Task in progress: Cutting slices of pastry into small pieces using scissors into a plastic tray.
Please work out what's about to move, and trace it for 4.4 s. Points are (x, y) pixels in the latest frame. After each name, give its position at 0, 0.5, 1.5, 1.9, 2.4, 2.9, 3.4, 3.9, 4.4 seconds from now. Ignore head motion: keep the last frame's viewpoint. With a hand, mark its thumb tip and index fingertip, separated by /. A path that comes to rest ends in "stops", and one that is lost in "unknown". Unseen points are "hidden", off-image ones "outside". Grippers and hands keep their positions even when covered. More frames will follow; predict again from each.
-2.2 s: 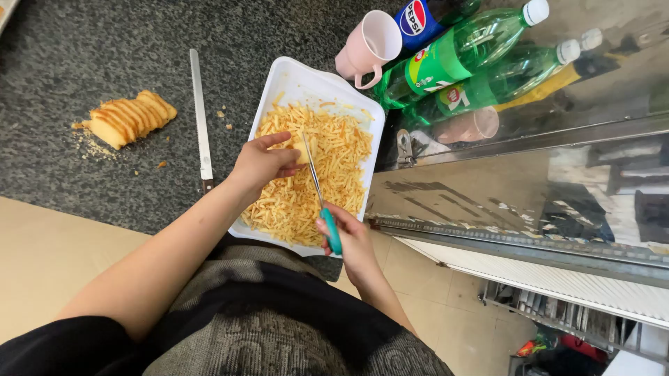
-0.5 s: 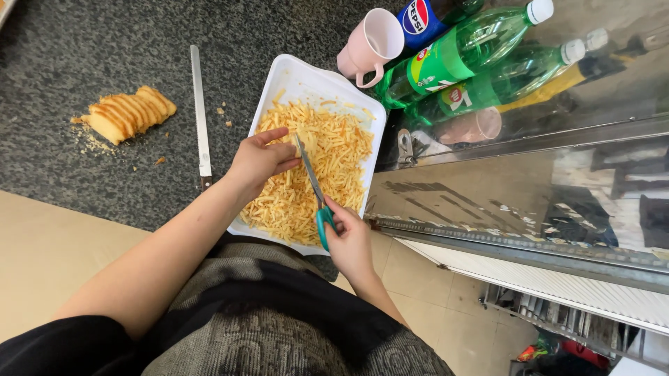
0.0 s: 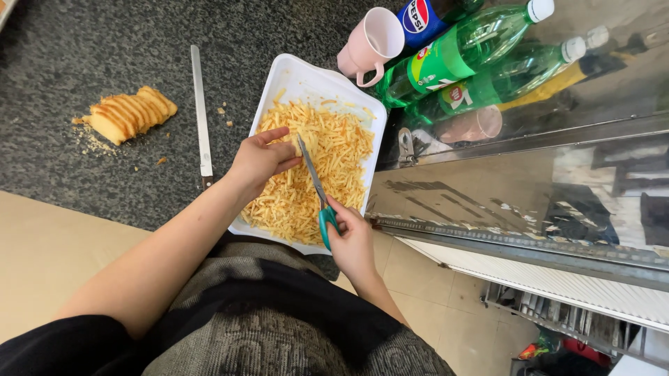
teal-handled scissors: (322, 197) (320, 197) (323, 199) (334, 194) (338, 193) (350, 191) (338, 195) (358, 184) (343, 188)
left hand: (292, 148)/(287, 133) (290, 143)/(288, 131) (282, 144)/(284, 131) (278, 135)/(279, 125) (269, 130)/(269, 121) (279, 142)/(277, 105) (287, 154)/(284, 105) (282, 164)/(285, 140) (203, 127)/(182, 90)
right hand: (321, 221)/(326, 197) (321, 224)/(327, 197) (327, 227)/(327, 199) (333, 219)/(341, 193) (337, 213)/(344, 192) (349, 215)/(356, 195) (342, 208)/(342, 205) (362, 197)/(358, 194) (343, 205)/(344, 195)

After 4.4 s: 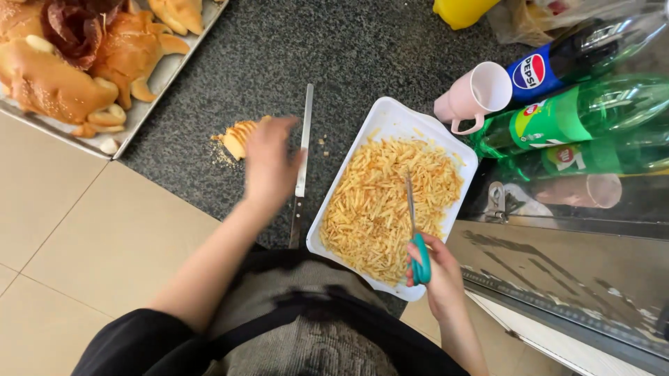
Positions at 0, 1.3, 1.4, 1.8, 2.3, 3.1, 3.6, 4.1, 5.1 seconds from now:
teal-handled scissors: (414, 230) (406, 228) (414, 228) (408, 233) (403, 232) (399, 233) (395, 231) stops
yellow pastry slice: (232, 146) (293, 152) (338, 158) (391, 174) (387, 175) stops
left hand: (302, 155)/(294, 123) (289, 141)/(290, 143) (331, 154)/(335, 155) (390, 166)/(393, 174) (387, 175)/(387, 175) (390, 184)/(381, 180) (388, 181)/(379, 178) (377, 170)/(382, 175) (377, 171)/(383, 176)
right hand: (412, 247)/(413, 236) (402, 246)/(401, 236) (411, 243)/(406, 238) (406, 251)/(400, 246) (401, 250)/(397, 241) (396, 255)/(397, 239) (390, 251)/(394, 235) stops

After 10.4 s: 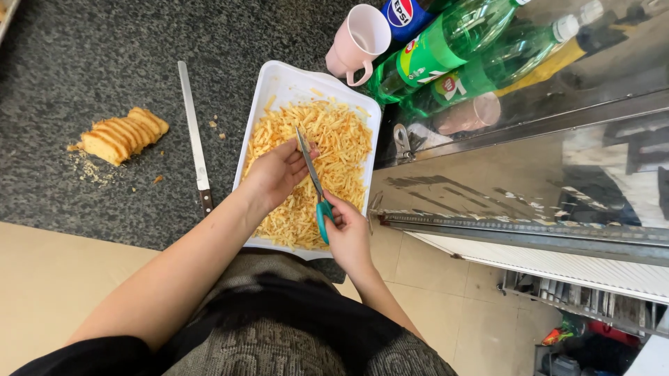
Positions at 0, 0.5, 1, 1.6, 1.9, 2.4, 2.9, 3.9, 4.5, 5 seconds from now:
teal-handled scissors: (319, 190) (318, 190) (318, 192) (310, 200) (326, 193) (319, 194) (333, 194) (338, 177) (319, 184) (311, 192)
yellow pastry slice: (100, 148) (100, 148) (100, 148) (100, 148) (100, 148) (100, 148) (100, 148) (78, 159) (206, 149) (281, 142)
left hand: (292, 140)/(309, 143) (285, 139)/(305, 143) (278, 135)/(308, 138) (273, 120)/(292, 126) (271, 121)/(295, 133) (281, 130)/(315, 138) (299, 135)/(327, 144) (123, 156)/(69, 125) (207, 138)/(218, 142) (277, 131)/(286, 133)
right hand: (319, 216)/(323, 192) (319, 216)/(324, 190) (320, 217)/(326, 193) (313, 223)/(317, 201) (323, 218)/(328, 197) (316, 215)/(325, 194) (328, 216)/(333, 199) (332, 196)/(340, 182) (316, 206)/(319, 190) (318, 216)/(308, 203)

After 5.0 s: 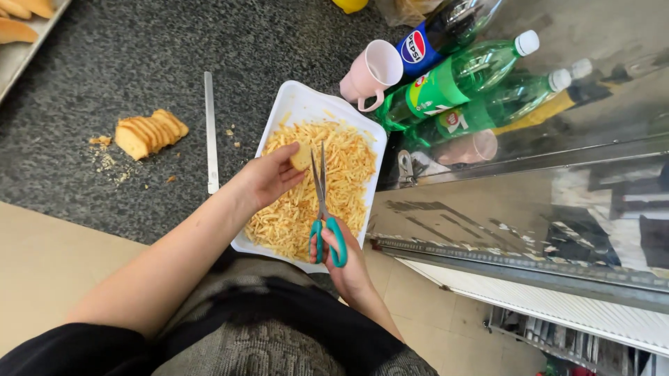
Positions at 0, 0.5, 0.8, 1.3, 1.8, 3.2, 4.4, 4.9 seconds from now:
left hand: (294, 146)/(301, 149) (294, 149)/(299, 154) (295, 152)/(297, 156) (295, 160)/(292, 155) stops
right hand: (327, 230)/(318, 217) (318, 231)/(321, 212) (314, 232)/(318, 210) stops

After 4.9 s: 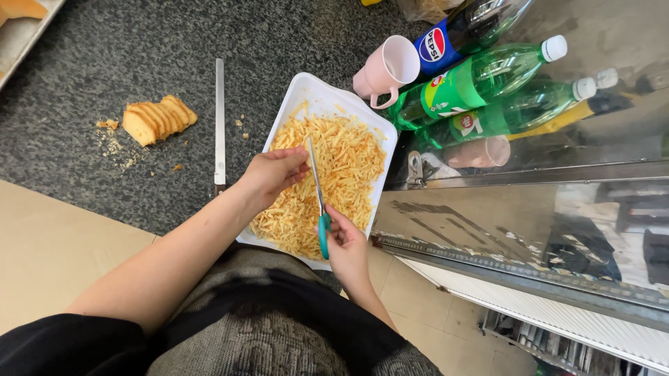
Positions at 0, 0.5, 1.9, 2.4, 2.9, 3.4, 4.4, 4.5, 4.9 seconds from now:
teal-handled scissors: (321, 204) (320, 203) (319, 202) (320, 201) (318, 203) (327, 204) (332, 203) stops
yellow pastry slice: (138, 127) (138, 127) (138, 127) (138, 127) (138, 127) (138, 127) (152, 128) (145, 127) (129, 130)
left hand: (303, 155)/(305, 154) (302, 153)/(305, 152) (299, 153)/(302, 153) (296, 153)/(300, 152) (296, 155)/(294, 148) (297, 168)/(296, 143) (171, 142)/(139, 102) (162, 141)/(134, 107) (135, 139)/(109, 108)
right hand: (316, 231)/(325, 207) (316, 231)/(325, 206) (319, 230)/(325, 205) (320, 230)/(326, 204) (321, 231)/(325, 206) (320, 229)/(328, 212) (326, 226)/(334, 206) stops

